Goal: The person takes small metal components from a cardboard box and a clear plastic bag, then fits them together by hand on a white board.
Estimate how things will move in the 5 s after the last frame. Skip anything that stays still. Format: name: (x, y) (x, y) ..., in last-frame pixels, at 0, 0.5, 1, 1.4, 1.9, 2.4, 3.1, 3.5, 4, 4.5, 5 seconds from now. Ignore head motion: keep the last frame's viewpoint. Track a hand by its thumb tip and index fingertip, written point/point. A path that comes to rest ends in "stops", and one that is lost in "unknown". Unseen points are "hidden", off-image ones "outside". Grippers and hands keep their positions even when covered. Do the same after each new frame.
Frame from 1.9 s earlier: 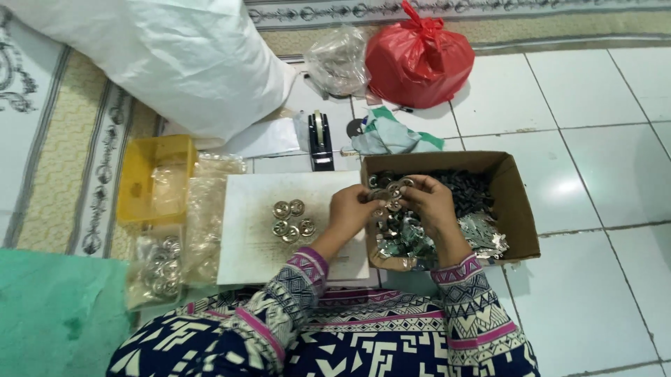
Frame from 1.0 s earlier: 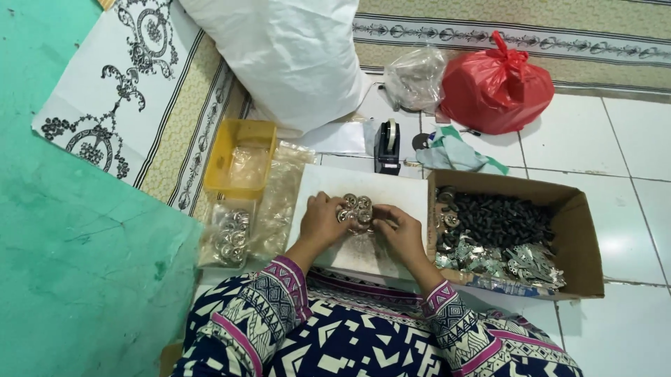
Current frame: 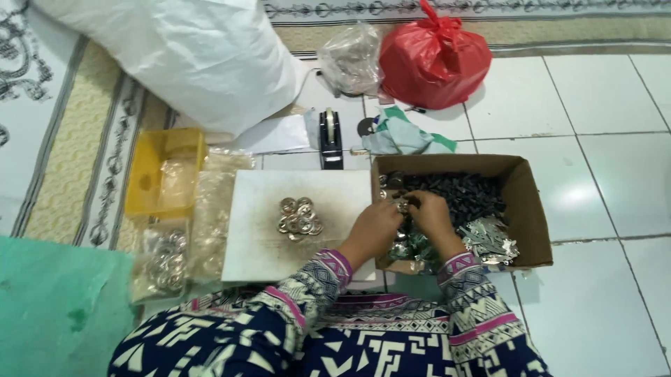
bunch of round metal discs: (402, 204) hidden hidden hidden hidden (362, 210) (321, 239) (323, 237) (297, 222) (304, 230) hidden
left hand: (393, 224)/(395, 223) (395, 223)/(390, 214) (393, 219)/(389, 211) (393, 217)/(390, 209) (401, 208)/(402, 208) (361, 211)/(359, 204) (317, 242)/(314, 232) (320, 239)/(314, 232) (297, 224)/(287, 222) (293, 223)/(292, 214) (397, 234)/(402, 230)
right hand: (410, 208)/(408, 198) (403, 206)/(398, 199) (408, 210)/(398, 200) (397, 210)/(392, 203) (409, 206)/(404, 203) (410, 206)/(412, 194) (416, 199)/(422, 193) (366, 211)/(377, 200) (300, 231)/(303, 215) (318, 235)/(311, 223) (432, 211)/(429, 201)

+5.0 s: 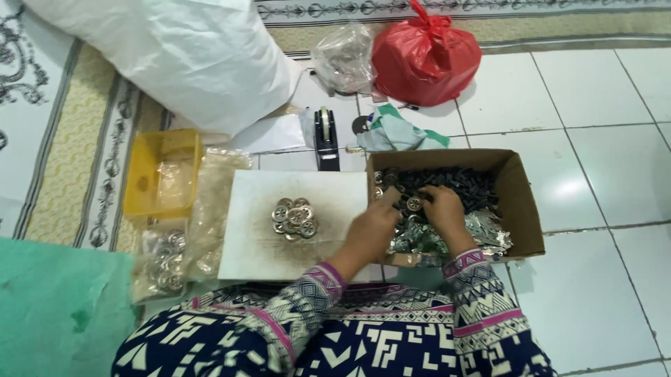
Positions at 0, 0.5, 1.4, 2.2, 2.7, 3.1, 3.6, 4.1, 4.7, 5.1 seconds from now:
bunch of round metal discs: hidden hidden hidden (408, 208) (419, 208) (417, 206) (411, 195) (325, 219) (293, 226) hidden
left hand: (390, 224)/(395, 220) (404, 218)/(405, 209) (401, 224)/(399, 223) (412, 217)/(407, 220) (417, 214)/(410, 209) (417, 210)/(413, 204) (405, 201)/(397, 185) (316, 222)/(314, 210) (275, 218)/(274, 210) (343, 211)/(350, 201)
right hand: (425, 202)/(422, 192) (421, 203)/(420, 198) (428, 192)/(432, 188) (431, 189)/(434, 187) (431, 215)/(427, 203) (432, 212)/(431, 205) (425, 198)/(425, 192) (336, 222)/(337, 216) (309, 240)/(307, 225) (381, 191)/(381, 178)

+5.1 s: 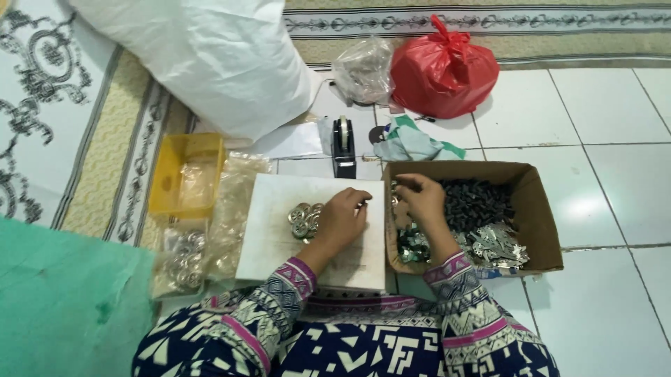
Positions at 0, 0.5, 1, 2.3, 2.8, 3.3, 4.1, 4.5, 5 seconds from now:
bunch of round metal discs: hidden hidden hidden (419, 199) (415, 196) (387, 195) (319, 224) (316, 224) (308, 223)
left hand: (363, 207)/(369, 198) (398, 199)/(395, 175) (400, 204)/(396, 186) (413, 203)/(407, 190) (409, 197)/(411, 186) (379, 204)/(375, 192) (310, 230)/(299, 232) (309, 228)/(298, 228) (287, 221)/(284, 214)
right hand: (398, 191)/(398, 178) (403, 190)/(405, 174) (407, 182)/(406, 179) (422, 205)/(428, 186) (412, 203)/(420, 188) (384, 205)/(389, 186) (324, 228)/(329, 216) (323, 229)/(327, 220) (325, 234)/(322, 211)

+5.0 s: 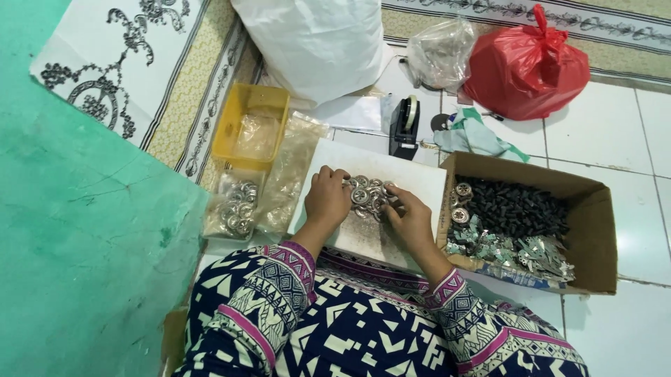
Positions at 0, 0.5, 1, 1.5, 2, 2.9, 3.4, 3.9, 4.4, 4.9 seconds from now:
bunch of round metal discs: hidden (468, 209) (479, 205) (490, 201) (409, 194) (378, 190) (377, 190) hidden hidden hidden
left hand: (349, 188)/(345, 181) (452, 192)/(456, 186) (458, 211)/(457, 211) (484, 200)/(484, 195) (406, 201)/(395, 189) (375, 197)/(370, 184) (365, 187)/(367, 178) (473, 210)/(475, 205) (463, 196)/(464, 174) (459, 203)/(457, 186)
right hand: (385, 209)/(387, 186) (479, 198)/(477, 183) (474, 215)/(475, 204) (488, 207)/(490, 197) (416, 202)/(413, 185) (386, 202)/(391, 185) (386, 205)/(388, 189) (474, 185)/(475, 172) (464, 193)/(461, 180) (468, 193)/(466, 186)

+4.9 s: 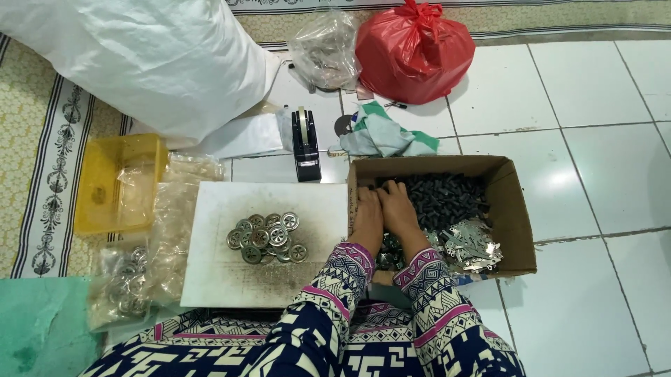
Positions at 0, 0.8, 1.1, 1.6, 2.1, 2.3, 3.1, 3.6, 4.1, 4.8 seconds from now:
bunch of round metal discs: hidden hidden (394, 195) (394, 209) (280, 247) (263, 239) (250, 241) hidden hidden hidden
left hand: (376, 213)/(372, 195) (376, 200)/(377, 201) (385, 200)/(386, 193) (386, 216)/(384, 210) (277, 257)/(269, 243) (258, 251)/(252, 243) (238, 238)/(238, 230) (252, 252)/(256, 236) (384, 228)/(384, 228) (378, 225)/(378, 226)
right hand: (380, 203)/(377, 196) (390, 198)/(385, 200) (400, 200)/(399, 192) (401, 220)/(405, 205) (287, 265)/(292, 246) (271, 254)/(277, 237) (266, 245)/(257, 231) (309, 231)/(301, 217) (392, 235)/(386, 223) (399, 224)/(386, 216)

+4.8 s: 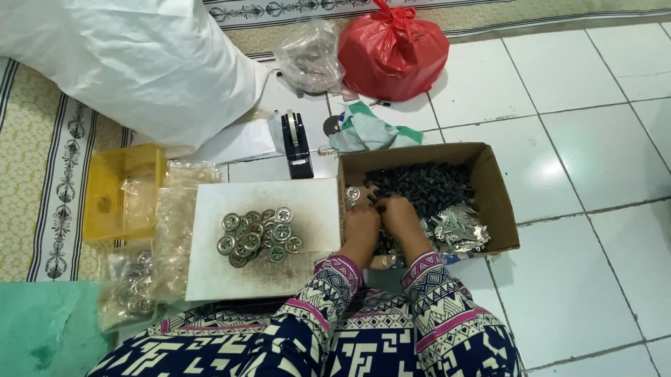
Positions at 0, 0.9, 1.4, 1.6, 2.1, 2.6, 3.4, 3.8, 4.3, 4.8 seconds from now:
bunch of round metal discs: hidden (279, 212) (233, 237) hidden hidden hidden hidden hidden hidden hidden
bunch of round metal discs: (352, 194) (352, 194) hidden hidden hidden hidden (314, 202) (243, 238) (238, 238) hidden
left hand: (369, 215)/(369, 216) (274, 218)/(271, 211) (212, 239)/(211, 227) (233, 227)/(234, 214) (356, 197)/(358, 195) (353, 192)/(345, 171) (311, 207)/(306, 189) (242, 246)/(236, 229) (239, 243)/(237, 228) (149, 253)/(144, 232)
right hand: (388, 211)/(375, 205) (290, 224)/(293, 206) (252, 244)/(247, 226) (293, 209)/(290, 195) (368, 189)/(368, 178) (358, 196)/(357, 185) (321, 201)/(317, 183) (253, 246)/(248, 222) (250, 253)/(245, 236) (203, 262)/(200, 245)

